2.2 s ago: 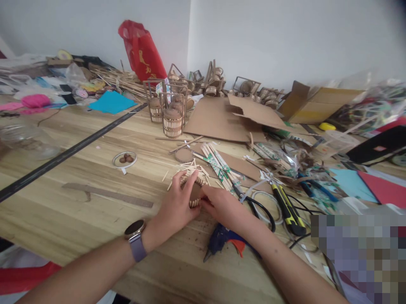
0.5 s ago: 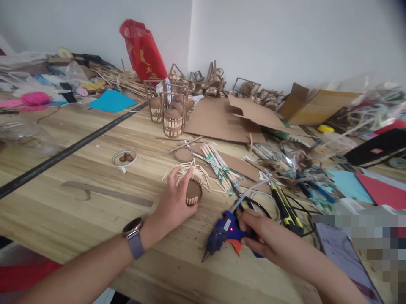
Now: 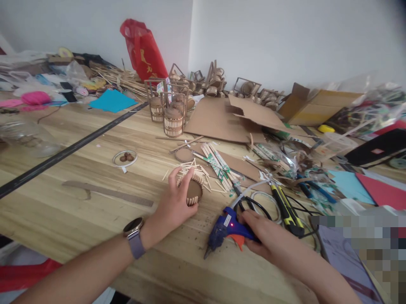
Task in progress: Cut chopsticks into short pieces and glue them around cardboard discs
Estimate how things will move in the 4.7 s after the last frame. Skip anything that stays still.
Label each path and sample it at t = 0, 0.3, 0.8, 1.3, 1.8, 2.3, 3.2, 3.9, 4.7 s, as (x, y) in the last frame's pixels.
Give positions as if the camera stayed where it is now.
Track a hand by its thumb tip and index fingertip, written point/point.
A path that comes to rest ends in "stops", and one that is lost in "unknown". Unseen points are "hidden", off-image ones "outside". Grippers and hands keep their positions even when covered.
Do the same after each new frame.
blue hot glue gun: (228, 227) (232, 215) (243, 208) (233, 209) (228, 209) (229, 209) (239, 203) (224, 228) (224, 228)
short chopstick piece: hidden hidden hidden hidden hidden hidden (217, 190) (217, 190) (205, 195)
right hand: (248, 237)/(239, 232) (248, 227)/(239, 216) (234, 213)/(234, 209) (224, 215)/(224, 209) (220, 215)/(219, 210) (220, 214)/(219, 209) (228, 208)/(226, 212) (226, 192)/(224, 194) (210, 200)/(205, 201)

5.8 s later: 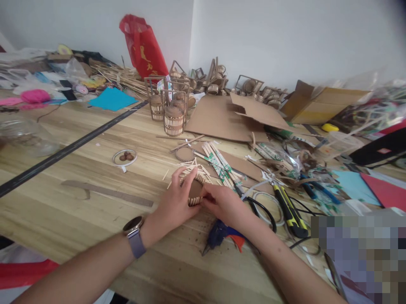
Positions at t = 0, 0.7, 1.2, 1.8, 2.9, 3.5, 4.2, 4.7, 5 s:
blue hot glue gun: (223, 232) (223, 232) (223, 232) (230, 229) (251, 210) (232, 210) (228, 211) stops
right hand: (205, 200)/(204, 203) (205, 201)/(202, 202) (204, 200)/(201, 202) (236, 222)/(241, 224) (242, 222)/(244, 222) (221, 217)/(217, 208) (218, 217)/(219, 212) stops

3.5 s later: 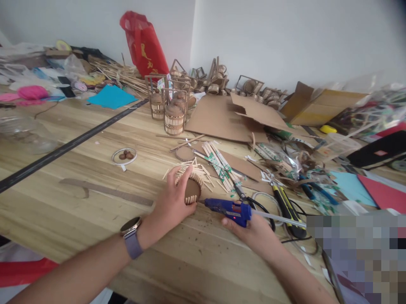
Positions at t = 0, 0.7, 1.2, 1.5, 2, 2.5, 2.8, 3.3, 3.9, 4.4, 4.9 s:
blue hot glue gun: (233, 210) (229, 211) (228, 211) (228, 211) (228, 211) (229, 212) (242, 203) (227, 225) (224, 229) stops
short chopstick piece: hidden hidden hidden hidden hidden hidden hidden hidden (208, 181) (202, 198) (198, 199)
right hand: (221, 217)/(217, 208) (217, 216)/(218, 212) (218, 216)/(218, 210) (217, 216)/(218, 210) (217, 217)/(216, 208) (216, 217)/(216, 210) (228, 206)/(229, 214) (231, 201)/(238, 211) (214, 188)/(209, 180) (208, 197)/(201, 199) (203, 199)/(198, 201)

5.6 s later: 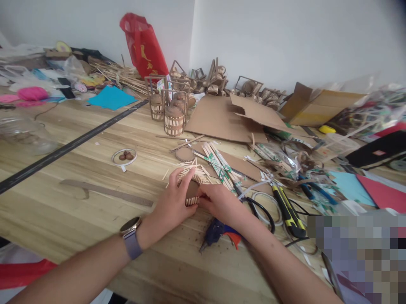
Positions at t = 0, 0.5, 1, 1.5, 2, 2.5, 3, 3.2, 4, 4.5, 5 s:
blue hot glue gun: (219, 231) (219, 231) (227, 225) (228, 221) (245, 212) (231, 209) (228, 212) (228, 212) (227, 212) (227, 212) (232, 205)
right hand: (202, 200)/(198, 203) (207, 195)/(199, 188) (238, 236)/(237, 231) (239, 228)/(239, 230) (235, 223)/(237, 226) (221, 217)/(216, 208) (219, 219)/(214, 209) (219, 219)/(214, 209) (217, 219)/(214, 210) (217, 218)/(215, 212) (221, 210)/(216, 201)

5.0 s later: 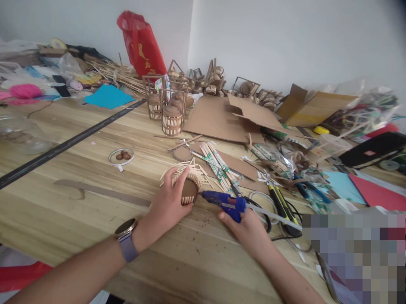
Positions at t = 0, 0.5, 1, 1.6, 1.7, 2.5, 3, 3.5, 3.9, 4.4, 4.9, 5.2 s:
blue hot glue gun: (230, 204) (223, 225) (221, 229) (221, 229) (221, 229) (221, 229) (221, 229) (221, 229) (221, 229) (223, 228) (224, 218) (242, 207)
short chopstick piece: hidden hidden hidden (215, 184) (213, 184) (195, 198) (194, 199) hidden hidden hidden hidden hidden
right hand: (219, 209)/(214, 201) (225, 219)/(241, 239) (215, 181)/(210, 179) (219, 186)/(215, 189) (216, 187)/(215, 193) (200, 199)/(194, 200) (199, 199)/(194, 201) (199, 199)/(194, 200) (223, 204)/(228, 213) (237, 237)/(235, 238) (237, 229)/(236, 227) (237, 221)/(237, 219)

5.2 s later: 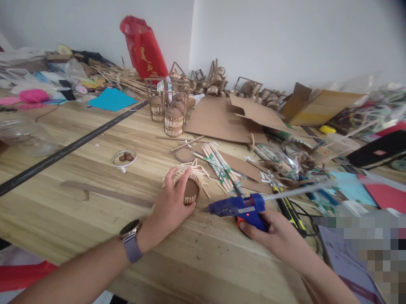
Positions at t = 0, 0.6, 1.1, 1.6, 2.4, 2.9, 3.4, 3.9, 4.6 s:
blue hot glue gun: (244, 209) (237, 214) (231, 213) (229, 213) (230, 213) (236, 207) (225, 231) stops
right hand: (240, 223)/(239, 220) (227, 220)/(224, 220) (221, 218)/(218, 217) (219, 218)/(217, 213) (219, 217)/(216, 213) (224, 210)/(219, 207) (229, 218)/(245, 237) (211, 190)/(206, 186) (214, 200)/(207, 203)

